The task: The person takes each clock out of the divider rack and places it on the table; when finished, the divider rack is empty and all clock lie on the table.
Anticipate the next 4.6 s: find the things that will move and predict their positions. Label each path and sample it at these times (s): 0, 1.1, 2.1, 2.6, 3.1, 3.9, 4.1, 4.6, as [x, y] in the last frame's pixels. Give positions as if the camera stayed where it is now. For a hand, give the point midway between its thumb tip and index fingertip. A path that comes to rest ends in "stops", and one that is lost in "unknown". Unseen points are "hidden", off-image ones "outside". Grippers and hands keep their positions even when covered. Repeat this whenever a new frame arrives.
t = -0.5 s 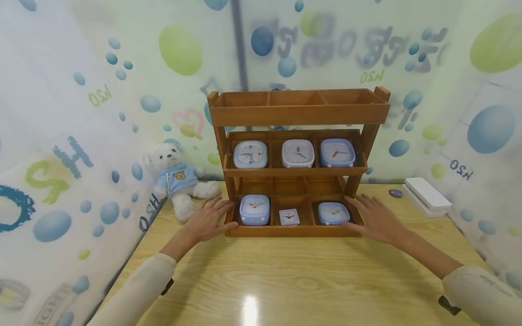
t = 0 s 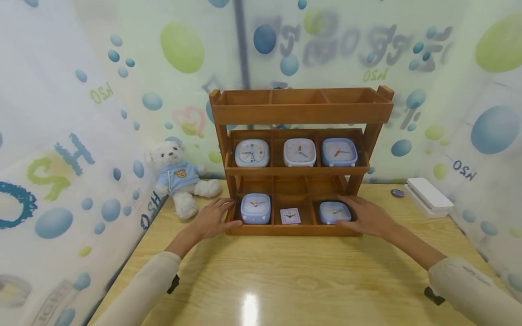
blue rounded alarm clock: [334, 213] [333, 212] [345, 208] [370, 205] [382, 202] [374, 202] stops
right hand: [332, 210] [326, 213] [337, 207] [361, 206] [372, 202] [366, 201] [366, 202] [354, 207]

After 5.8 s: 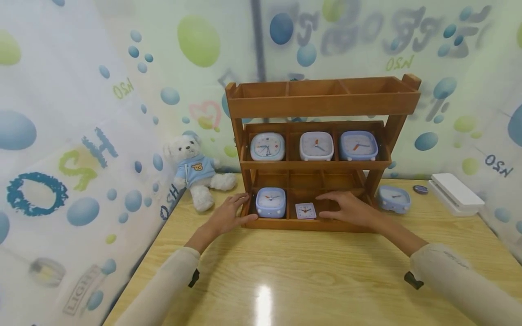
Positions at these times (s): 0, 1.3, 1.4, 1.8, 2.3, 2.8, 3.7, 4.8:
small square lilac clock: [305, 211] [302, 208] [302, 208] [304, 204] [316, 200] [336, 201] [392, 193] [429, 209]
right hand: [314, 208] [300, 211] [300, 210] [301, 206] [314, 203] [334, 203] [393, 199] [426, 210]

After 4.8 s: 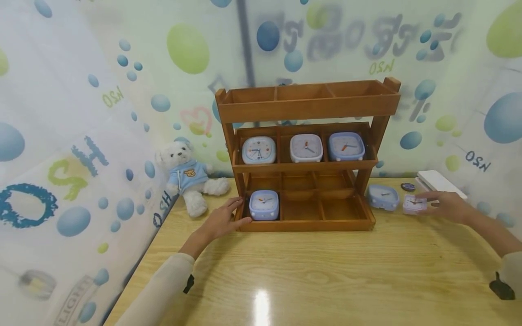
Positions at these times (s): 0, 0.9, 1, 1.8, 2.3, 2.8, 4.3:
right hand: [413, 206] [408, 203] [403, 202] [338, 197] [302, 204] [280, 200] [257, 206]

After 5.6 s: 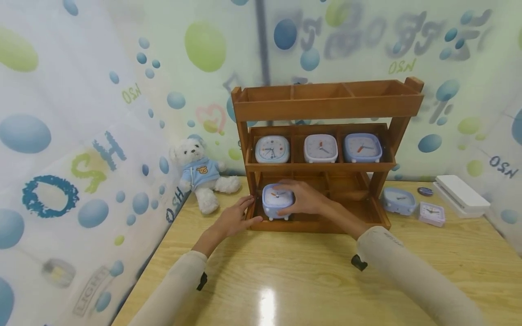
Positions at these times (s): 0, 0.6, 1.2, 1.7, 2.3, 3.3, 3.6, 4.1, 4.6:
light blue alarm clock with white feet: [278, 201] [302, 206] [338, 207] [373, 208] [409, 211] [412, 221] stops
right hand: [271, 202] [295, 207] [331, 209] [365, 211] [401, 213] [403, 220] [403, 218] [399, 199] [387, 169]

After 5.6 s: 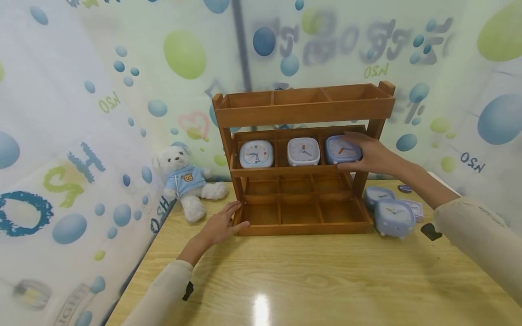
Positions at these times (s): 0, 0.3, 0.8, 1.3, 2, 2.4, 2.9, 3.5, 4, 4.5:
periwinkle alarm clock with red hand: [343, 149] [343, 149] [343, 150] [342, 149] [342, 144] [348, 148] [379, 155] [434, 179] [449, 216] [442, 238]
right hand: [336, 152] [334, 152] [333, 151] [332, 149] [332, 143] [338, 148] [369, 156] [420, 176] [433, 210] [427, 229]

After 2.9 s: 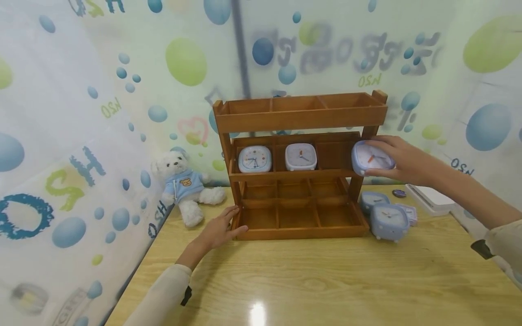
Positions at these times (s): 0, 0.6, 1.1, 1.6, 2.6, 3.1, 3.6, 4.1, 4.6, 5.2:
periwinkle alarm clock with red hand: [373, 158] [424, 180] [438, 216] [433, 237] [412, 238] stops
right hand: [363, 161] [412, 180] [425, 213] [420, 232] [415, 217] [398, 200] [373, 181] [342, 166] [315, 157] [296, 157]

